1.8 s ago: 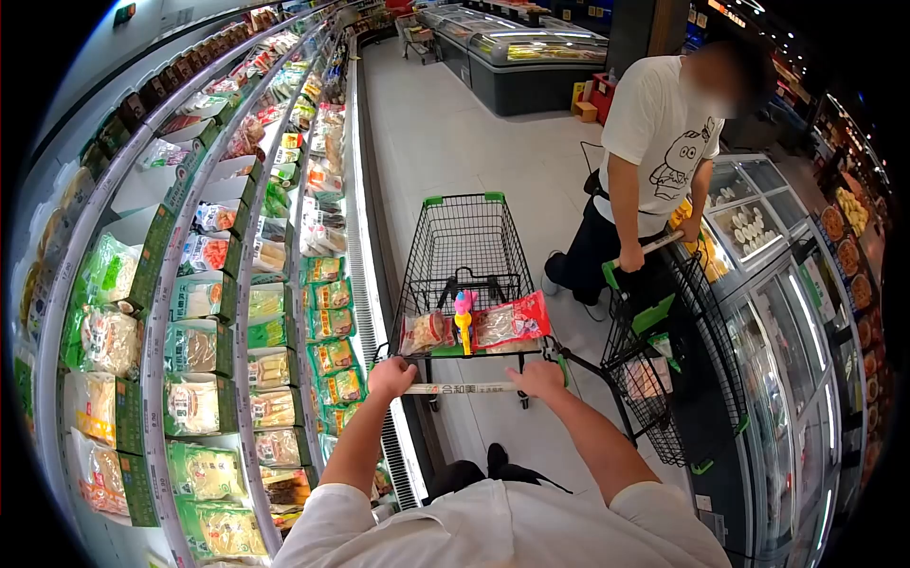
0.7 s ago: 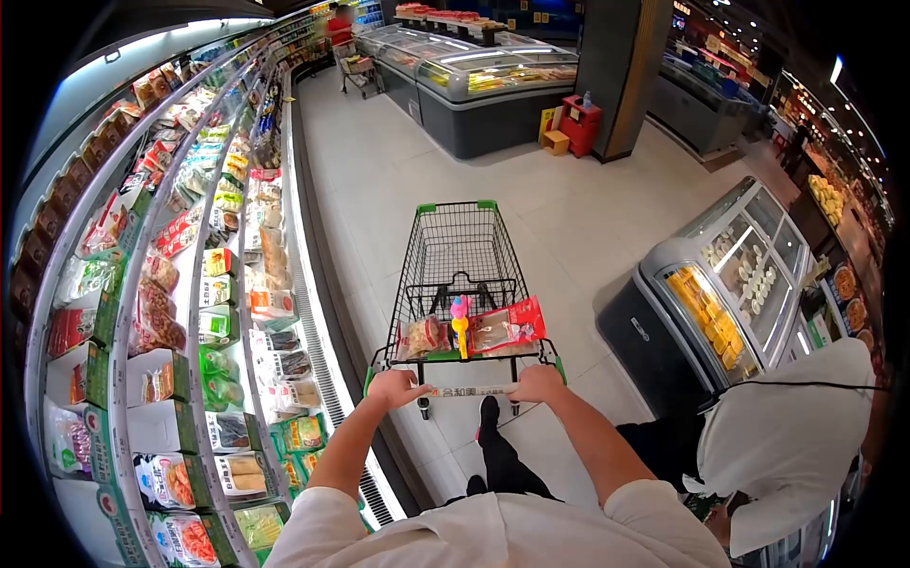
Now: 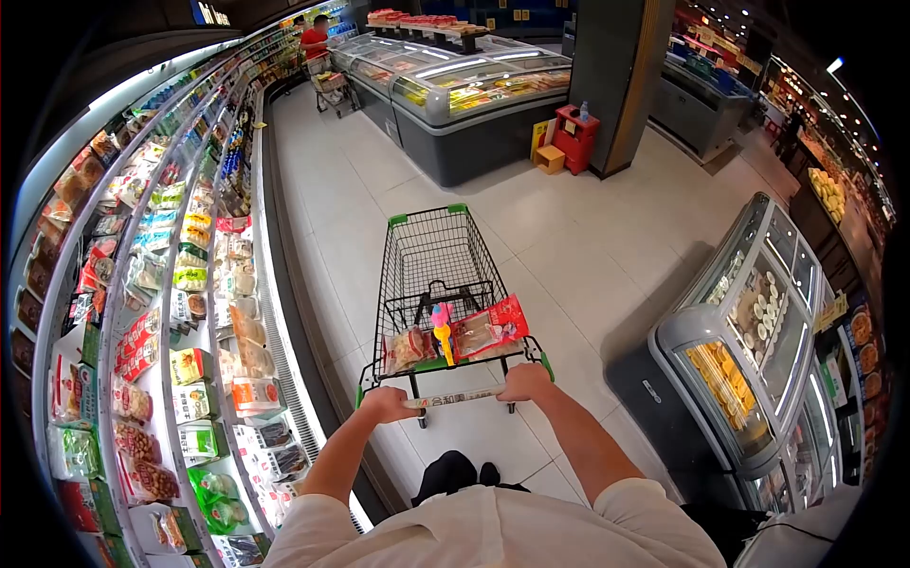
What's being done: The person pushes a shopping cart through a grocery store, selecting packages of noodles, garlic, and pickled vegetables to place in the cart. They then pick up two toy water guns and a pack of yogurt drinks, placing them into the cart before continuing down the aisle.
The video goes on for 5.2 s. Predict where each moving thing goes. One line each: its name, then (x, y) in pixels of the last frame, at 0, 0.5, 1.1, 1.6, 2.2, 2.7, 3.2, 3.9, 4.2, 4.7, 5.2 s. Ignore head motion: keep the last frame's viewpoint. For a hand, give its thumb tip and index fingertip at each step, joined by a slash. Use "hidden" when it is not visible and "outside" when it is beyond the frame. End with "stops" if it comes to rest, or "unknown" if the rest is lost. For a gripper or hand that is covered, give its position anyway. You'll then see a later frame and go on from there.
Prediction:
black wire shopping cart with green trim: (444, 301) (438, 245) (421, 203) (390, 185) (359, 177) (340, 181) (322, 190) (308, 206) (304, 208) (304, 210) (303, 217)
left hand: (420, 414)/(401, 409) (408, 314)/(395, 314) (409, 230)/(396, 244) (404, 190)/(396, 203) (387, 153)/(385, 166) (376, 135)/(373, 146) (369, 119)/(367, 130) (343, 118)/(348, 127) (332, 118)/(337, 125) (315, 120)/(319, 124) (297, 131)/(301, 135)
right hand: (503, 399)/(519, 389) (481, 300)/(497, 296) (467, 213)/(479, 211) (449, 165)/(455, 164) (414, 132)/(418, 131) (391, 117)/(393, 117) (365, 110)/(364, 111) (327, 116)/(324, 120) (314, 121)/(311, 125) (292, 131)/(288, 136) (273, 147)/(270, 152)

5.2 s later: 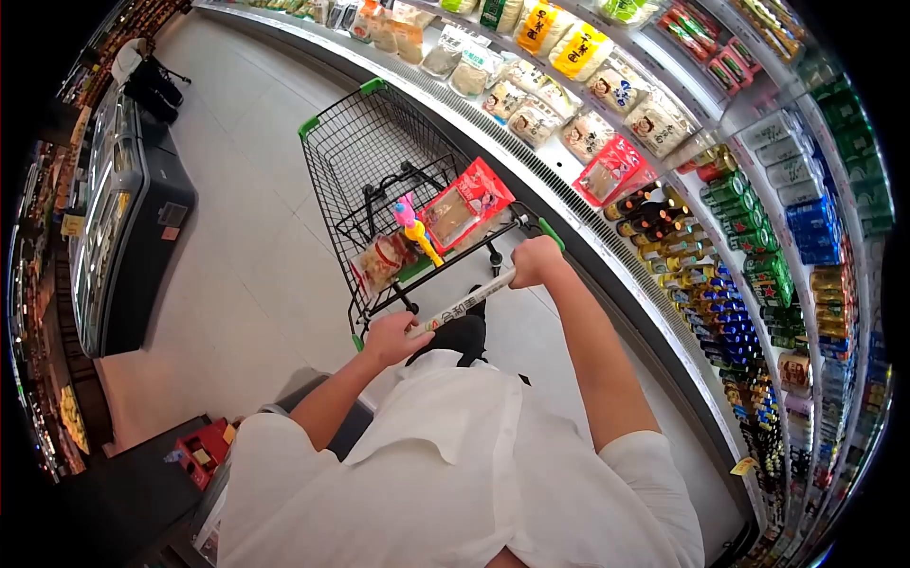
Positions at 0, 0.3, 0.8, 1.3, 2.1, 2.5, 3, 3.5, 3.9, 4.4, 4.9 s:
black wire shopping cart with green trim: (398, 199) (396, 181) (386, 168) (379, 152) (378, 136) (385, 125) stops
red packet of hot pot noodles: (464, 207) (464, 207) (464, 207) (464, 207) (447, 138) (465, 93) (571, 162) (610, 189) (610, 189) (607, 173) (585, 130)
left hand: (430, 335)/(415, 327) (432, 301)/(416, 295) (445, 248)/(430, 245) (430, 210)/(417, 209) (454, 114)/(426, 100) (481, 48)/(452, 48) (573, 108)/(573, 114) (604, 163)/(605, 160) (601, 171)/(600, 173) (599, 165)/(598, 162) (491, 74)/(490, 72)
right hand: (518, 282)/(528, 269) (516, 245)/(525, 233) (517, 187)/(522, 177) (502, 154)/(504, 146) (489, 145)/(491, 135) (460, 86)/(478, 69) (569, 135)/(568, 141) (610, 178)/(611, 176) (613, 188)/(608, 186) (608, 183)/(604, 188) (525, 90)/(519, 91)

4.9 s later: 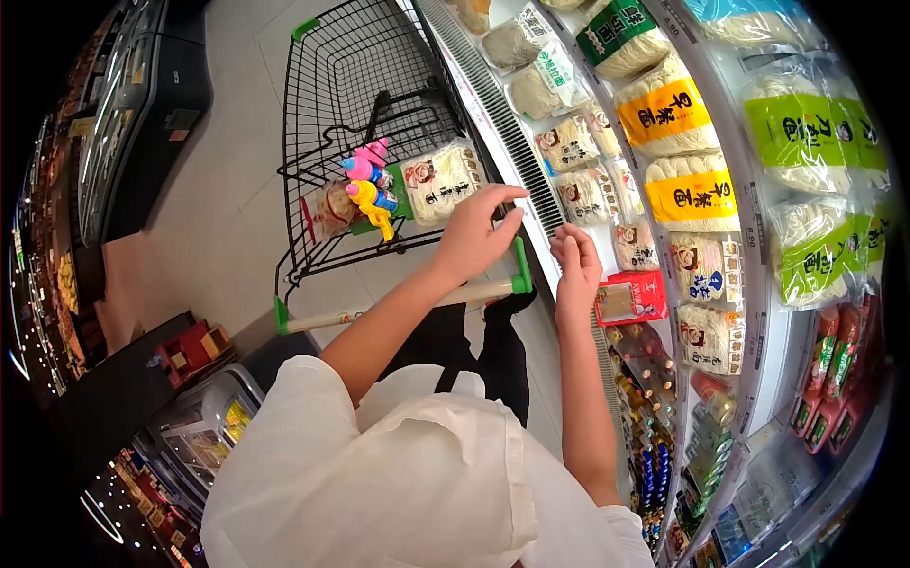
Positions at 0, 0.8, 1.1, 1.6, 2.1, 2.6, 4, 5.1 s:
clear noodle packet with cartoon face: (442, 182) (445, 181) (435, 180) (433, 182) (392, 177) (517, 306) (610, 263) (613, 256)
left hand: (518, 214)/(522, 197) (446, 211)/(461, 163) (452, 222)/(440, 171) (444, 214)/(419, 179) (383, 191)/(368, 158) (480, 284)/(550, 262) (614, 237)/(615, 238) (370, 335)/(362, 316)
right hand: (569, 237)/(563, 225) (477, 189)/(483, 181) (469, 176)/(474, 177) (467, 169)/(470, 172) (381, 178)/(395, 191) (530, 397)/(549, 418) (633, 282)/(631, 280) (528, 354)/(536, 337)

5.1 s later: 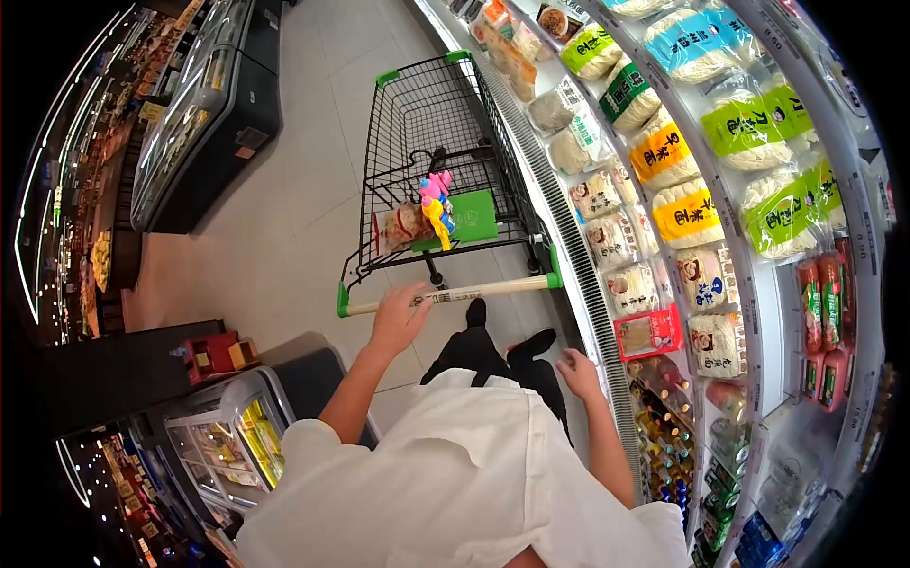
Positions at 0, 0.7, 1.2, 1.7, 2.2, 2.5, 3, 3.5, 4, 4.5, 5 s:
black wire shopping cart with green trim: (441, 173) (446, 175) (444, 167) (416, 141) (406, 122) stops
egg noodle packet with yellow circle label: hidden hidden hidden hidden hidden hidden hidden hidden hidden (568, 110) (399, 159)
sausage pack with black label: hidden hidden hidden hidden hidden hidden hidden hidden hidden (670, 256) (554, 181)
left hand: (431, 305)/(425, 291) (413, 312)/(401, 305) (418, 298)/(407, 298) (412, 262)/(401, 258) (440, 207)/(442, 184) (589, 164)/(611, 148) unknown
right hand: (556, 364)/(564, 352) (517, 288)/(521, 269) (525, 262)/(534, 252) (505, 203)/(513, 198) (490, 220)/(493, 182) (737, 257)/(764, 243) unknown

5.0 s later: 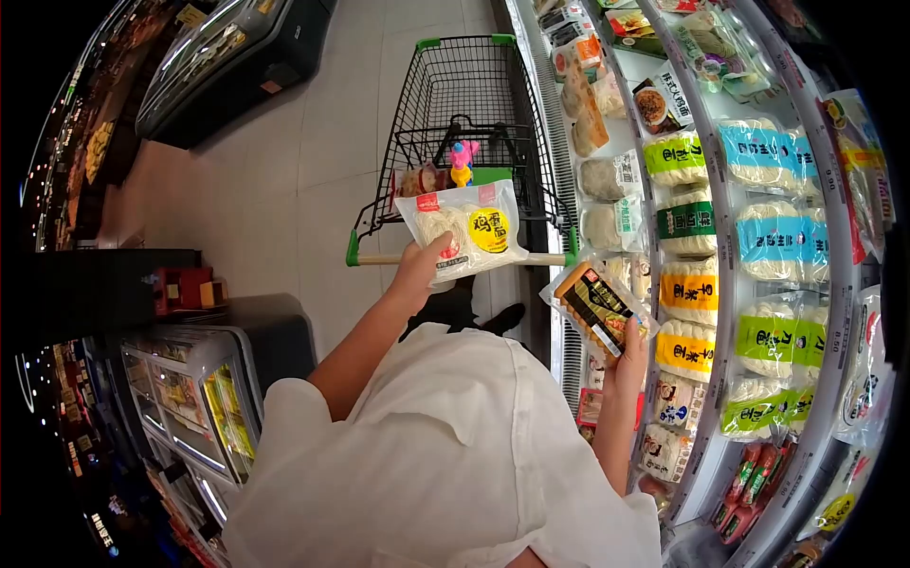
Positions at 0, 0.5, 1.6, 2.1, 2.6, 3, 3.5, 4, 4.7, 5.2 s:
egg noodle packet with yellow circle label: (464, 230) (511, 174) (492, 185) hidden hidden hidden hidden hidden hidden hidden
sausage pack with black label: (597, 308) (593, 305) (532, 184) (508, 196) (503, 180) stops
left hand: (449, 235)/(454, 231) (506, 175)/(499, 176) (497, 213)/(486, 205) (435, 187)/(420, 172) (469, 187)/(456, 166) (458, 197)/(437, 172) (436, 216)/(428, 203) (440, 218)/(432, 209) stops
right hand: (633, 321)/(623, 315) (628, 319)/(622, 314) (547, 168)/(546, 179) (521, 188)/(541, 183) (506, 204)/(512, 189) (504, 246)/(513, 234) (510, 239)/(517, 236) unknown

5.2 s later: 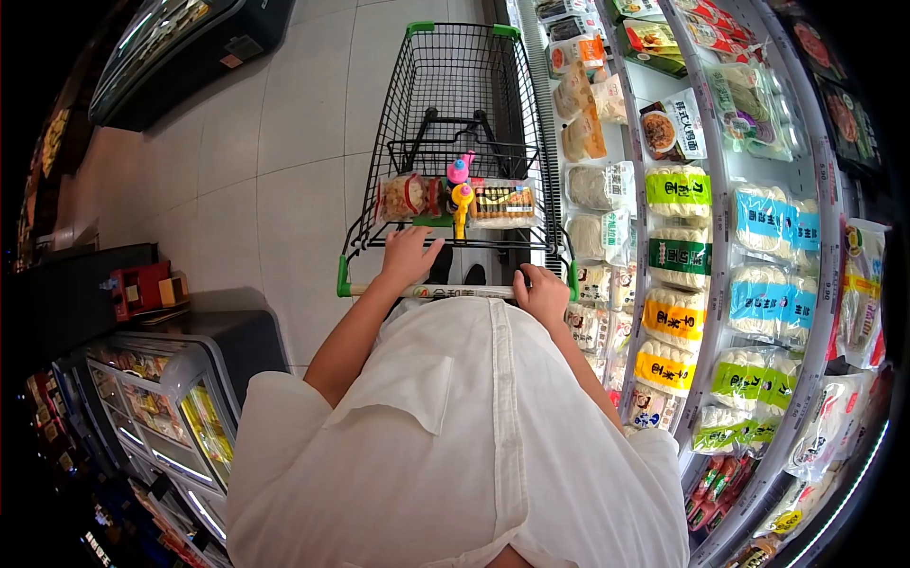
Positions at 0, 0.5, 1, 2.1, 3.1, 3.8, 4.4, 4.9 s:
black wire shopping cart with green trim: (458, 152) (457, 152) (457, 152) (458, 150) (454, 139) (445, 137) (431, 83) (431, 34)
left hand: (440, 243)/(429, 232) (440, 242)/(429, 232) (440, 242)/(429, 231) (441, 241)/(430, 232) (414, 256)/(405, 241) (419, 254)/(407, 241) (401, 166)/(389, 159) (384, 72)/(375, 70)
right hand: (519, 272)/(523, 269) (519, 272)/(524, 269) (519, 272)/(524, 268) (513, 269)/(525, 264) (515, 272)/(525, 273) (522, 254)/(537, 253) (506, 159)/(523, 166) (478, 68)/(497, 81)

